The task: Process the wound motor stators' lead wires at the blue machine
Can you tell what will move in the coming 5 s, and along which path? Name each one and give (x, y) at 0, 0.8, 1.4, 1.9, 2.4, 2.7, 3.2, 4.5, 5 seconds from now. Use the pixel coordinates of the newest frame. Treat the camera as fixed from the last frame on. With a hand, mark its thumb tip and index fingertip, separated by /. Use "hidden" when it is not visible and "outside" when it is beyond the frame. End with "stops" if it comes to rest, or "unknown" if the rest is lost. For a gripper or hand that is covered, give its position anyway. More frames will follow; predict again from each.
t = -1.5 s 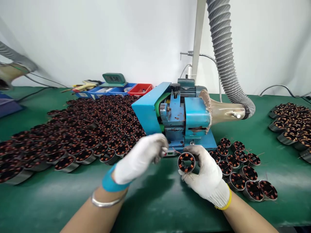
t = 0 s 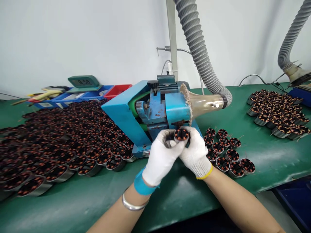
copper-wound motor stator: (181, 137) (173, 141) (178, 132) (179, 130) (179, 132) (179, 142) (178, 148) (182, 144) (175, 138)
left hand: (185, 141)/(178, 131) (185, 147)/(173, 135) (185, 133)/(179, 128) (187, 132)/(179, 127) (186, 133)/(177, 127) (188, 143)/(177, 135) (187, 149)/(175, 140) (188, 149)/(179, 136) (185, 139)/(171, 132)
right hand: (173, 143)/(180, 130) (176, 148)/(177, 134) (182, 130)/(178, 126) (184, 131)/(180, 125) (183, 134)/(181, 125) (181, 147)/(182, 133) (191, 137)/(186, 142) (190, 133)/(187, 137) (171, 152)/(176, 132)

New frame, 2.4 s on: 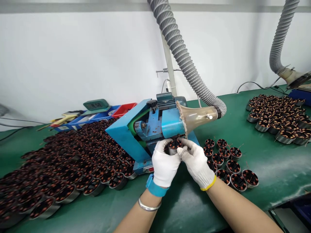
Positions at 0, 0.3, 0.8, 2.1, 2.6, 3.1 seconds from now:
copper-wound motor stator: (175, 146) (175, 156) (174, 163) (178, 158) (171, 152) (173, 145)
left hand: (182, 147)/(173, 141) (184, 157)/(173, 149) (183, 162)/(172, 154) (184, 163)/(175, 150) (181, 153)/(168, 147) (181, 148)/(170, 141)
right hand: (178, 148)/(177, 139) (177, 161)/(178, 147) (185, 150)/(181, 156) (185, 146)/(183, 151) (167, 167)/(172, 146) (170, 152)/(172, 141)

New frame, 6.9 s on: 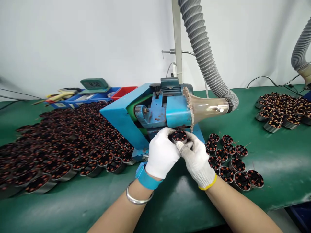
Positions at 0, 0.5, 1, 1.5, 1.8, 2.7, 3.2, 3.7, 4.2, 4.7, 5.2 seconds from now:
copper-wound motor stator: (179, 138) (180, 137) (175, 152) (178, 153) (180, 153) (179, 138) (180, 139) (177, 153) (173, 150) (176, 138) (179, 138)
left hand: (186, 142)/(179, 136) (187, 142)/(179, 135) (185, 157)/(176, 142) (182, 159)/(178, 143) (184, 158)/(178, 143) (190, 144)/(179, 132) (189, 144)/(179, 133) (184, 156)/(175, 145) (182, 153)/(171, 138) (182, 140)/(175, 135) (184, 141)/(179, 136)
right hand: (178, 144)/(179, 135) (179, 142)/(181, 134) (175, 162)/(177, 141) (186, 146)/(181, 145) (200, 137)/(196, 138) (178, 143)/(180, 131) (179, 144)/(182, 131) (178, 158)/(180, 144) (179, 151)/(181, 141) (177, 137)/(175, 135) (182, 137)/(180, 133)

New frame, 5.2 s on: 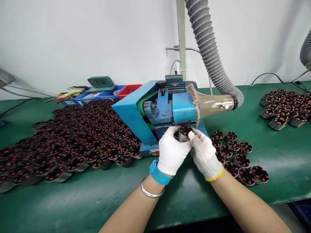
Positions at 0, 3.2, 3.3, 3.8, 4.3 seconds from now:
copper-wound motor stator: hidden (153, 185) (168, 166) (186, 137) (188, 130)
left hand: (190, 136)/(184, 131) (149, 203)/(152, 152) (167, 177)/(164, 133) (193, 141)/(187, 131) (193, 131)/(189, 127)
right hand: (189, 131)/(185, 128) (165, 192)/(159, 157) (173, 175)/(168, 146) (181, 143)/(191, 130) (183, 135)/(192, 125)

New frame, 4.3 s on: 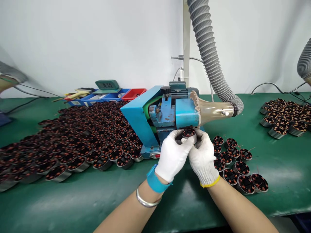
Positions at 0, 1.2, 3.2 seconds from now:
copper-wound motor stator: (189, 135) (182, 150) (183, 148)
left hand: (194, 136)/(190, 131) (191, 158)/(181, 141) (192, 152)/(180, 141)
right hand: (184, 139)/(192, 130) (183, 157)/(184, 137) (190, 143)/(188, 140)

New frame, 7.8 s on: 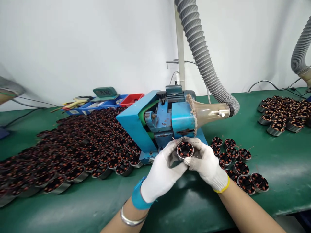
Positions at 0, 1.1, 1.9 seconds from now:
copper-wound motor stator: (185, 151) (184, 140) (183, 147)
left hand: (189, 161)/(185, 141) (190, 144)/(185, 137) (192, 152)/(181, 142)
right hand: (182, 161)/(183, 142) (185, 141)/(185, 136) (186, 144)/(181, 142)

